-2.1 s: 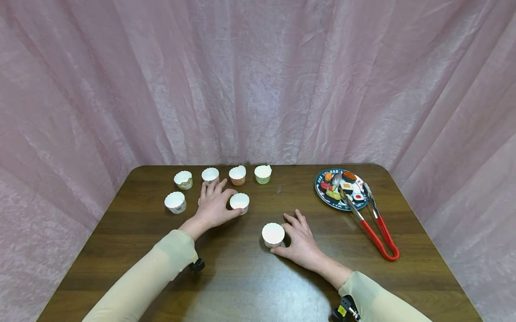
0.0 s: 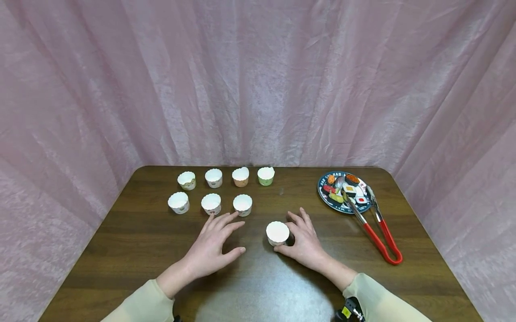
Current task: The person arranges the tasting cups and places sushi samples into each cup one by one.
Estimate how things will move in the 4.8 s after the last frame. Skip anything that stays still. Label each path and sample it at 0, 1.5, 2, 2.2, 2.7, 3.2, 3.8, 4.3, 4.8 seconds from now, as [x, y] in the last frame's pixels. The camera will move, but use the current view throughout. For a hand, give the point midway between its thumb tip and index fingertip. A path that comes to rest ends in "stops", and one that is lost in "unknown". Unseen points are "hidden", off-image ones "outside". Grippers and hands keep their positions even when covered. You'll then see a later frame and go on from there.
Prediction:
white paper tasting cup: [277, 233] [270, 202] stops
left hand: [242, 234] [232, 239] [232, 239] [232, 240] [235, 238] [237, 235] [228, 222] [205, 203] [182, 183]
right hand: [275, 238] [270, 206] [269, 208] [269, 209] [270, 208] [283, 211] [311, 213] [357, 210] [372, 219]

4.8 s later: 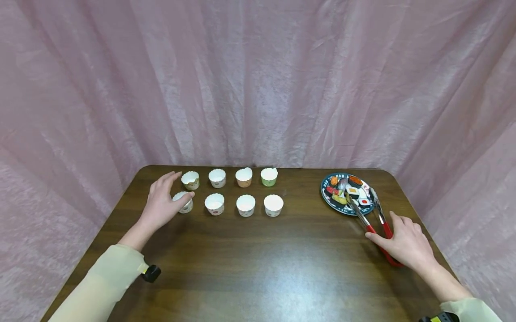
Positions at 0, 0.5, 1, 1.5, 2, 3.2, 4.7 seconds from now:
red-handled metal tongs: [377, 224] [377, 224] [377, 223] [378, 224] [387, 216] [382, 201] [379, 194]
right hand: [375, 221] [375, 229] [374, 231] [374, 230] [385, 222] [385, 205] [382, 197]

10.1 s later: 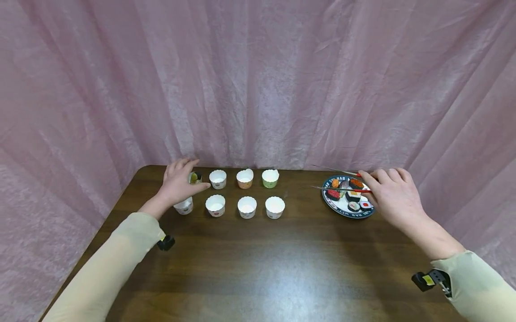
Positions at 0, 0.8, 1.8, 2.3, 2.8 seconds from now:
red-handled metal tongs: [356, 182] [377, 189] [366, 190] stops
left hand: [202, 171] [214, 178] stops
right hand: [359, 182] [380, 190] [367, 190] [369, 192] [372, 192]

